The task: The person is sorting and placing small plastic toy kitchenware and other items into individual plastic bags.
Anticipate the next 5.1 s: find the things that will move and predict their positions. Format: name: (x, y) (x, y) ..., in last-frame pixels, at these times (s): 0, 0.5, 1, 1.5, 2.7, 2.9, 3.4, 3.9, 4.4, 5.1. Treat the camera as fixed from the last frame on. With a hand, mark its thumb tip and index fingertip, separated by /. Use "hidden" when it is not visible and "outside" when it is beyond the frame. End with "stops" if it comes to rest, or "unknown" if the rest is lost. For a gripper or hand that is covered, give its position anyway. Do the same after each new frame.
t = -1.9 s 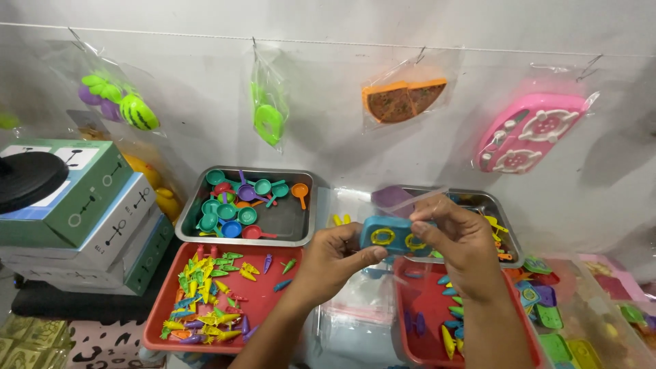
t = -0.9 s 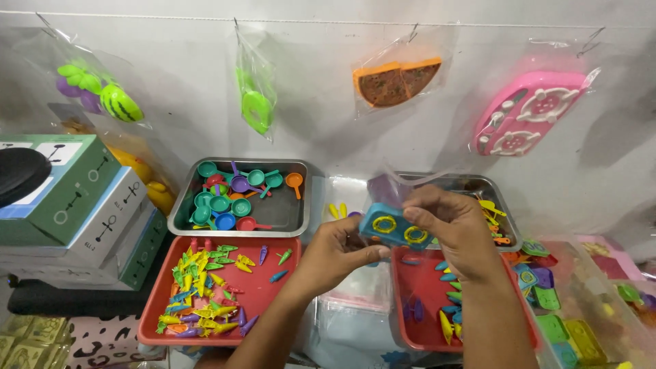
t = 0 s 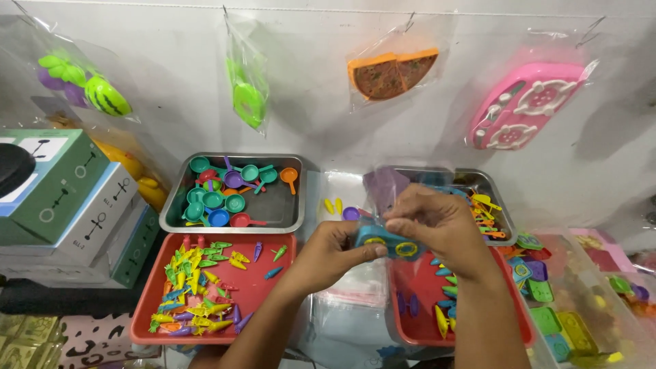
blue toy stove with yellow burners: (391, 244) (371, 227) (356, 236) (354, 228) (349, 248) (348, 253) (347, 263) (347, 251) stops
clear plastic bag: (402, 203) (369, 184) (353, 180) (342, 174) (348, 187) (348, 189) (342, 207) (347, 216) (352, 211) (351, 210)
left hand: (380, 254)/(376, 247) (361, 223)/(367, 208) (350, 216)/(357, 206) (338, 208)/(346, 201) (345, 220)/(350, 210) (345, 220)/(351, 208) (333, 210)/(339, 198) (349, 214)/(353, 205) stops
right hand: (386, 221)/(389, 210) (384, 213)/(382, 208) (373, 229)/(372, 222) (369, 251)/(365, 208) (374, 224)/(371, 209) (364, 239)/(361, 217) (357, 260)/(353, 246) (434, 227)/(437, 207) (449, 217)/(445, 204) (463, 201)/(464, 198)

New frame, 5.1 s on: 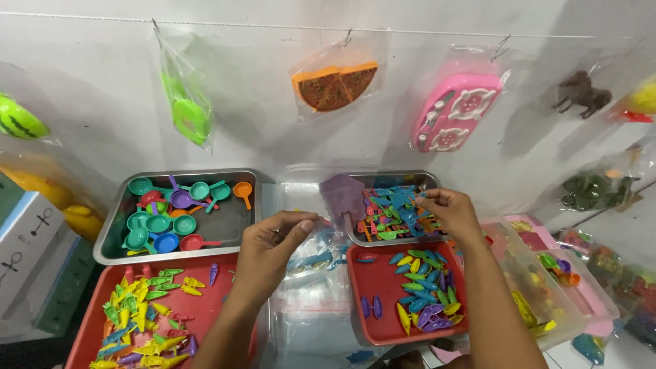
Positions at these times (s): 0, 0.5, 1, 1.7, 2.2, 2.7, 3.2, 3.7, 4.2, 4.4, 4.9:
blue toy stove with yellow burners: (311, 260) (312, 255) (298, 254) (279, 256) (284, 262) (284, 263) (282, 265) (283, 260) (298, 271) (302, 277) (308, 267)
clear plastic bag: (313, 219) (313, 213) (294, 200) (286, 224) (292, 228) (289, 229) (287, 232) (287, 227) (302, 234) (301, 237) (318, 221)
blue toy utensil set: hidden hidden hidden hidden hidden hidden hidden (358, 196) (386, 214) (369, 215) (357, 239)
purple cloth: (342, 194) (342, 194) (342, 194) (345, 178) (346, 180) (334, 183) (327, 200) stops
left hand: (313, 225)/(318, 215) (309, 218)/(313, 209) (288, 212)/(293, 204) (272, 211)/(279, 203) (275, 216)/(283, 206) (274, 216)/(282, 206) (275, 215)/(281, 205) (271, 212)/(278, 204) (287, 218)/(298, 212) (301, 226)/(309, 220) (320, 238)/(323, 232)
right hand: (418, 201)/(419, 198) (419, 197)/(422, 206) (396, 191)/(423, 226) (360, 190)/(365, 198) (361, 171)/(366, 193) (354, 182)/(364, 178) (348, 238)/(356, 237) (376, 208)/(373, 201) (427, 208)/(416, 188) (402, 214)/(403, 189) (375, 225)/(376, 224)

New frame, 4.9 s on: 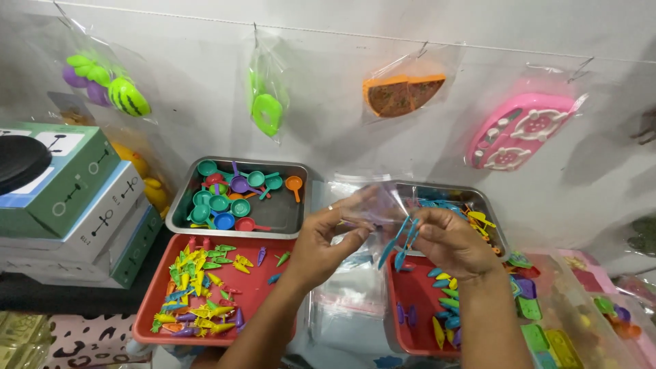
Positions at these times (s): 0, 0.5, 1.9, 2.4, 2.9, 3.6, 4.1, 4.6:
blue toy stove with yellow burners: (356, 257) (373, 265) (365, 275) (366, 281) (367, 279) (366, 277) (368, 270) (372, 271)
clear plastic bag: (367, 217) (382, 224) (389, 248) (388, 247) (392, 233) (388, 228) (396, 215) (398, 217)
blue toy utensil set: (401, 241) (396, 224) (424, 196) (427, 200) (416, 212) (394, 220) (400, 205) (394, 220)
left hand: (370, 232)/(374, 227) (368, 217)/(375, 211) (389, 240)/(395, 231) (387, 237)/(392, 229) (386, 237)/(391, 230) (378, 225)/(381, 221) (387, 245)/(388, 233) (390, 253)/(387, 239)
right hand: (421, 230)/(421, 230) (427, 221)/(427, 215) (457, 209)/(472, 194) (459, 213)/(470, 199) (443, 220)/(451, 207) (407, 241)/(420, 178) (406, 223)/(408, 211) (407, 215)/(406, 209)

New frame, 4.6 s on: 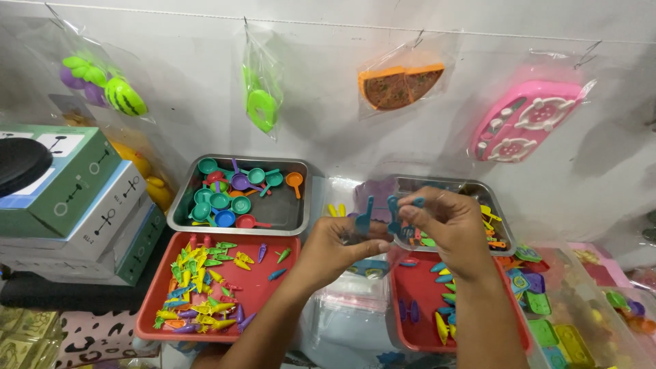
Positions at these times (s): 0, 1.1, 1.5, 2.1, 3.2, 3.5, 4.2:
clear plastic bag: (395, 213) (402, 201) (407, 196) (418, 207) (417, 196) (418, 196) (408, 195)
blue toy utensil set: (391, 216) (389, 211) (387, 228) (394, 235) (389, 224) (383, 224) (375, 221)
left hand: (387, 250)/(384, 235) (383, 258)/(385, 246) (381, 258)/(383, 244) (385, 254)/(388, 248) (380, 238)/(376, 251) (381, 238)/(379, 247) (377, 239)/(378, 235)
right hand: (404, 211)/(403, 205) (420, 199)/(416, 187) (418, 205)/(417, 193) (399, 230)/(396, 209) (403, 216)/(404, 197) (396, 220)/(397, 211) (401, 220)/(402, 208)

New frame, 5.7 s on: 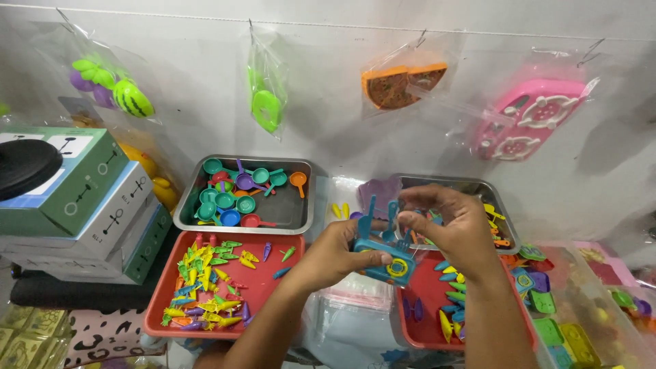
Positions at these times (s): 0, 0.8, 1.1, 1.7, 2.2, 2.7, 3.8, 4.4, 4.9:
clear plastic bag: (420, 190) (418, 214) (418, 213) (417, 219) (409, 218) (412, 219) (410, 219) (407, 217) (403, 216)
left hand: (388, 263)/(389, 232) (392, 272)/(385, 225) (390, 273)/(386, 236) (384, 277)/(379, 258) (386, 279)/(376, 261) (387, 281)/(375, 262) (387, 276)/(385, 236) (383, 282)/(379, 242) (378, 279)/(373, 244)
right hand: (400, 217)/(403, 199) (400, 220)/(407, 213) (390, 215)/(399, 211) (386, 222)/(401, 218) (401, 227)/(401, 207) (376, 225)/(386, 216) (405, 224)/(410, 202) (398, 219)/(406, 205) (396, 216)/(402, 205)

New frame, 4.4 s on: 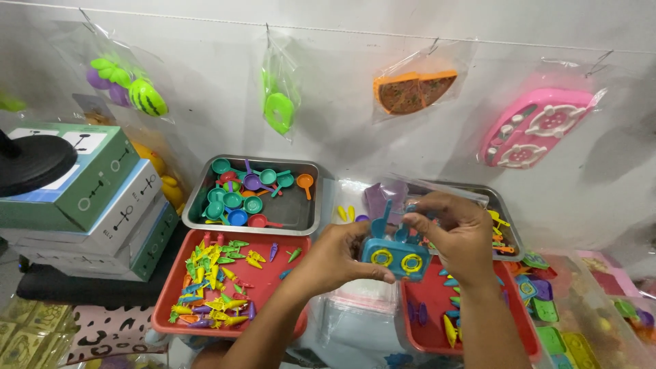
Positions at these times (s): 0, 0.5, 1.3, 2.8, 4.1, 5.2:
blue toy stove with yellow burners: (397, 259) (394, 259) (392, 256) (392, 252) (374, 245) (380, 271)
clear plastic bag: (415, 218) (411, 217) (412, 216) (404, 215) (392, 214) (383, 227)
blue toy utensil set: (397, 224) (394, 223) (395, 222) (397, 221) (378, 231) (376, 236)
left hand: (390, 282)/(386, 243) (385, 279)/(380, 244) (383, 274)/(380, 237) (388, 266)/(384, 207) (374, 229)/(374, 219) (378, 253)/(378, 210)
right hand: (406, 220)/(414, 207) (405, 217)/(411, 206) (412, 216)/(414, 204) (402, 218)/(402, 219) (382, 225)/(381, 216) (382, 234)/(378, 227)

